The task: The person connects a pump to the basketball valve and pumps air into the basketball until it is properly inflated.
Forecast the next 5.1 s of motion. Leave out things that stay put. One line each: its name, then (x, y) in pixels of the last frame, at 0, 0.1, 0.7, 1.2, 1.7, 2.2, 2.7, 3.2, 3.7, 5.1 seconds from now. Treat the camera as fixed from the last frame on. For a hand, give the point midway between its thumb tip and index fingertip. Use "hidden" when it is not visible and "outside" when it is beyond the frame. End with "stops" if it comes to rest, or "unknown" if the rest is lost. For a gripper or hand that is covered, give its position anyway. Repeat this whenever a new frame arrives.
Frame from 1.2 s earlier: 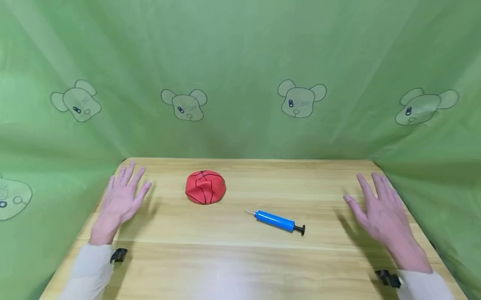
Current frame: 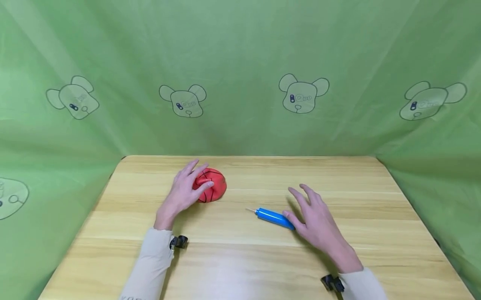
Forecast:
small red basketball: (207, 185) (207, 185) (209, 185) (210, 186) (210, 192) (209, 196) (213, 197) (214, 198) (222, 206) (224, 211)
blue hand pump with black plunger: (277, 219) (277, 219) (276, 218) (276, 218) (278, 218) (282, 211) (287, 202) (283, 202) (280, 202) (276, 206)
left hand: (222, 174) (225, 175) (233, 179) (233, 182) (230, 184) (230, 186) (230, 187) (233, 192) (245, 198) (247, 211)
right hand: (298, 199) (296, 200) (280, 211) (280, 213) (283, 213) (286, 207) (292, 198) (288, 199) (283, 199) (279, 208)

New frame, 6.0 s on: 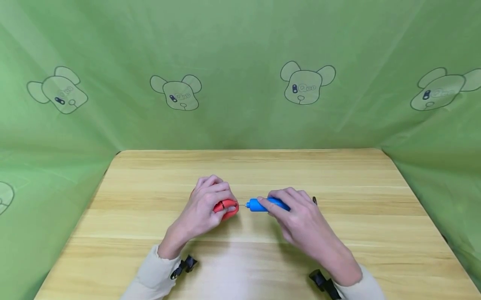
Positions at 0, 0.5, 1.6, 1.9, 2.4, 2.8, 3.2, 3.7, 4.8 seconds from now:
small red basketball: (222, 207) (222, 206) (225, 209) (226, 209) (226, 209) (221, 207) (219, 206) (207, 200) (193, 196)
blue hand pump with black plunger: (274, 204) (272, 203) (273, 206) (273, 205) (267, 204) (263, 204) (261, 205) (250, 201) (242, 204)
left hand: (247, 205) (247, 205) (248, 205) (249, 204) (249, 204) (247, 203) (245, 202) (232, 196) (265, 204)
right hand: (275, 205) (273, 204) (275, 207) (274, 207) (268, 206) (263, 204) (265, 204) (281, 203) (274, 208)

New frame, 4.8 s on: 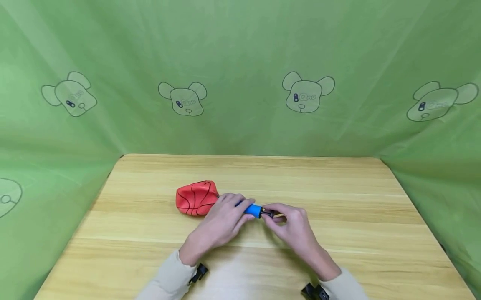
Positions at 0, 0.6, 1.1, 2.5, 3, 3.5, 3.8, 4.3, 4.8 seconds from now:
right hand: (274, 212) (276, 219) (298, 231) (277, 222) (298, 232) (274, 220) (297, 229) (279, 221) (300, 229)

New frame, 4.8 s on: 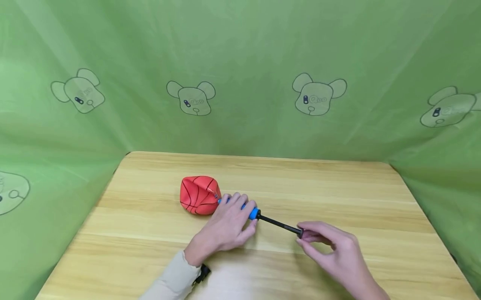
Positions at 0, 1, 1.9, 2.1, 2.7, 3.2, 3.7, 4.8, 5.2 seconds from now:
left hand: (265, 216) (266, 217) (268, 218) (271, 220) (270, 220) (272, 221) stops
right hand: (308, 234) (314, 237) (312, 238) (301, 234) (316, 243) (285, 228) (315, 243) (294, 234) (302, 238)

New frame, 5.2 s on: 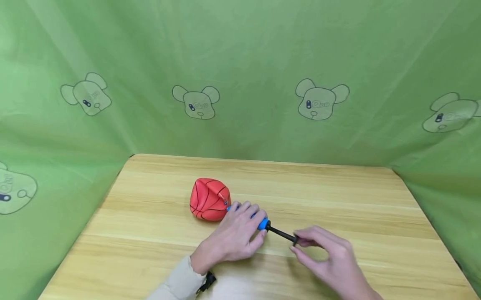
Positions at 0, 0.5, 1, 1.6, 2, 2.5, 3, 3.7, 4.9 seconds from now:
right hand: (304, 241) (294, 234) (321, 249) (300, 240) (318, 248) (298, 241) (296, 239) (317, 252) (285, 234)

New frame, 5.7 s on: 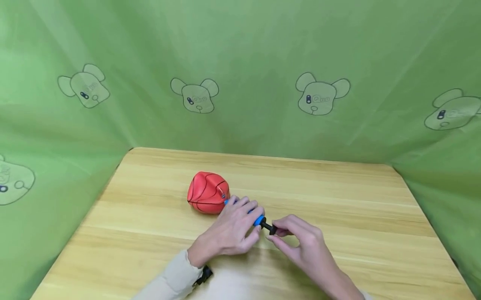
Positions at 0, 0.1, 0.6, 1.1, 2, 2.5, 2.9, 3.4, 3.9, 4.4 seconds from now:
right hand: (283, 230) (285, 232) (309, 247) (296, 240) (286, 235) (313, 249) (286, 234) (318, 248) (282, 231) (318, 249)

